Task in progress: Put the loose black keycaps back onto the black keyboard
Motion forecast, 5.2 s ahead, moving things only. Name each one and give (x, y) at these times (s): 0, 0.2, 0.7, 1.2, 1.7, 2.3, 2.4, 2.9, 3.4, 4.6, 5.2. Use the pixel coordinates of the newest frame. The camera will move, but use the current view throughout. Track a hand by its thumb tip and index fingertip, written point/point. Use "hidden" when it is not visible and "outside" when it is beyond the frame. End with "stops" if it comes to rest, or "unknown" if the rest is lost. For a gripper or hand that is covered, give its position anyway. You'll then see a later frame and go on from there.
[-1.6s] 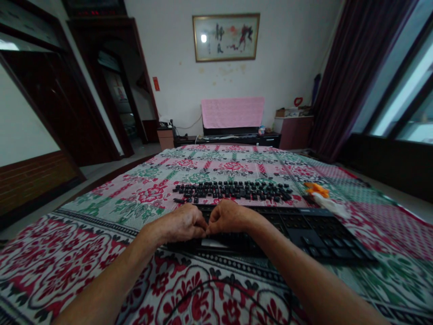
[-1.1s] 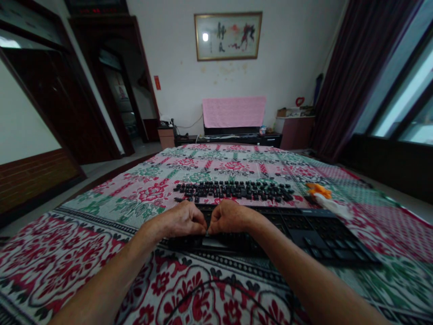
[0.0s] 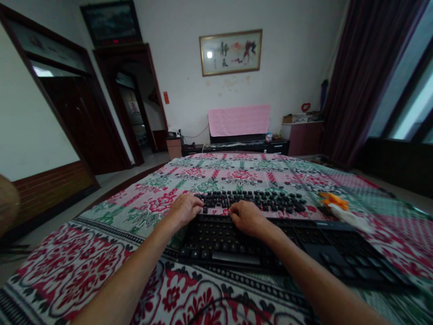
small black keycap: (204, 210) (205, 211) (207, 209) (210, 232) (209, 242) (210, 244) (210, 244) (212, 242) (210, 244) hidden hidden
small black keycap: (200, 207) (200, 207) (200, 207) (200, 207) (200, 207) (200, 207) (200, 207) (200, 207) (200, 207) hidden (195, 216)
left hand: (199, 208)/(203, 207) (203, 207)/(207, 208) (205, 212)/(206, 214) (204, 236)/(208, 232) (206, 247)/(209, 240) (205, 250)/(208, 243) (206, 250)/(208, 243) (206, 250)/(207, 243) (206, 250)/(206, 243) (198, 220)/(201, 221) (197, 219)/(202, 216)
right hand: (234, 216)/(231, 218) (234, 215)/(230, 218) (234, 215)/(229, 218) (232, 215)/(227, 217) (232, 216)/(228, 218) (232, 216)/(228, 218) (232, 216)/(228, 218) (217, 237)/(219, 243) (214, 241)/(217, 244) (213, 247)/(215, 244) (212, 248)/(215, 245)

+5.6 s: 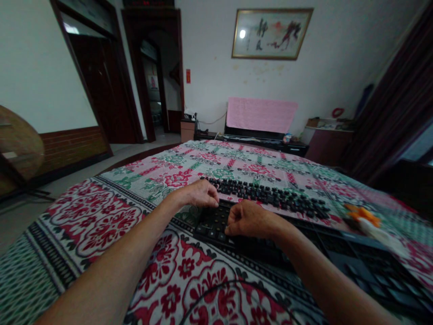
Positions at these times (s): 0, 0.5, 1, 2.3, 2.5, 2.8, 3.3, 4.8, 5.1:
small black keycap: (218, 203) (226, 226) (226, 224) hidden hidden hidden hidden hidden hidden
left hand: (217, 207)/(218, 206) (228, 231)/(221, 228) (223, 226)/(224, 227) (207, 189)/(208, 189) (213, 190)/(212, 191) (218, 193)/(211, 192) (216, 192)/(212, 193) (200, 194)/(197, 199) (209, 204)/(202, 209)
right hand: (229, 233)/(232, 231) (231, 233)/(234, 231) (229, 226)/(238, 232) (236, 206)/(236, 214) (239, 207)/(239, 215) (240, 208)/(239, 215) (240, 206)/(235, 210) unknown

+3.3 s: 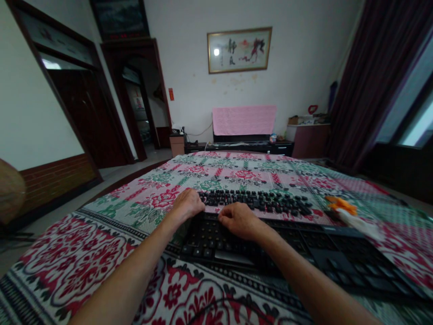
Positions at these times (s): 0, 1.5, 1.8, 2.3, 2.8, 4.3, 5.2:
wide black keycap: hidden (189, 208) (197, 216) (201, 238) (201, 240) (199, 239) (196, 235)
left hand: (201, 206)/(199, 207) (185, 211)/(182, 217) (194, 220)/(188, 227) (188, 226)/(191, 223) (189, 226)/(190, 224) (198, 220)/(201, 218) (185, 205)/(187, 202)

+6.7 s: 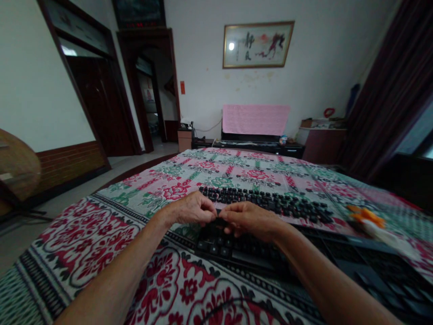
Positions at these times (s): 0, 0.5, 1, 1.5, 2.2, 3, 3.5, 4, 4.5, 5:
wide black keycap: (219, 217) (213, 222) (207, 236) (206, 237) (205, 237) (205, 239) (208, 234) (212, 227) (215, 223) (213, 226)
left hand: (211, 217)/(216, 222) (208, 207)/(210, 209) (206, 213)/(211, 213) (207, 214)/(211, 213) (207, 214)/(211, 214) (207, 216)/(211, 216) (206, 215)/(210, 215) (207, 215)/(210, 215) (210, 221)/(217, 217) (206, 210)/(210, 210)
right hand: (223, 214)/(223, 223) (220, 233)/(215, 226) (216, 240)/(209, 240) (213, 238)/(208, 241) (213, 238)/(207, 241) (216, 241)/(212, 251) (215, 239)/(213, 241) (221, 234)/(212, 229) (221, 225)/(215, 226) (220, 231)/(214, 226)

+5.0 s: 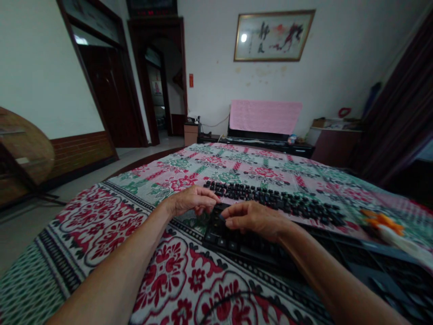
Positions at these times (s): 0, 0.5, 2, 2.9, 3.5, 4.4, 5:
wide black keycap: (223, 219) (216, 226) (212, 231) (213, 228) (212, 228) (217, 234) (212, 230)
left hand: (215, 204)/(219, 204) (212, 213)/(215, 214) stops
right hand: (230, 225)/(223, 219) (222, 231)/(220, 230) (219, 233)/(216, 235) (219, 230)/(216, 233) (219, 232)/(215, 235) (229, 238)/(220, 238) (229, 247)/(218, 241)

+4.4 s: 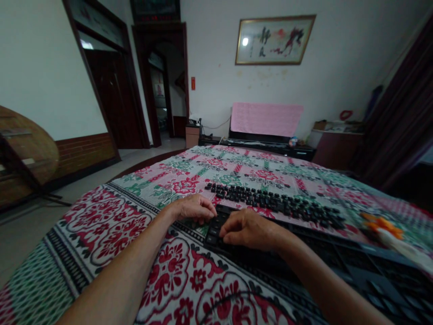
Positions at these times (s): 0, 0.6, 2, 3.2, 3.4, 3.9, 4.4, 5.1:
left hand: (214, 217)/(216, 217) (214, 217)/(216, 217) (214, 216)/(216, 217) (214, 217)/(216, 217) (214, 217)/(216, 217) (215, 217)/(216, 217) (213, 218)/(214, 218) (222, 243)/(213, 238)
right hand: (229, 239)/(221, 239) (230, 248)/(219, 242) (233, 236)/(221, 230) (237, 244)/(215, 245) (237, 244)/(219, 242) (228, 246)/(227, 244) (229, 245)/(230, 247) (231, 244)/(234, 251)

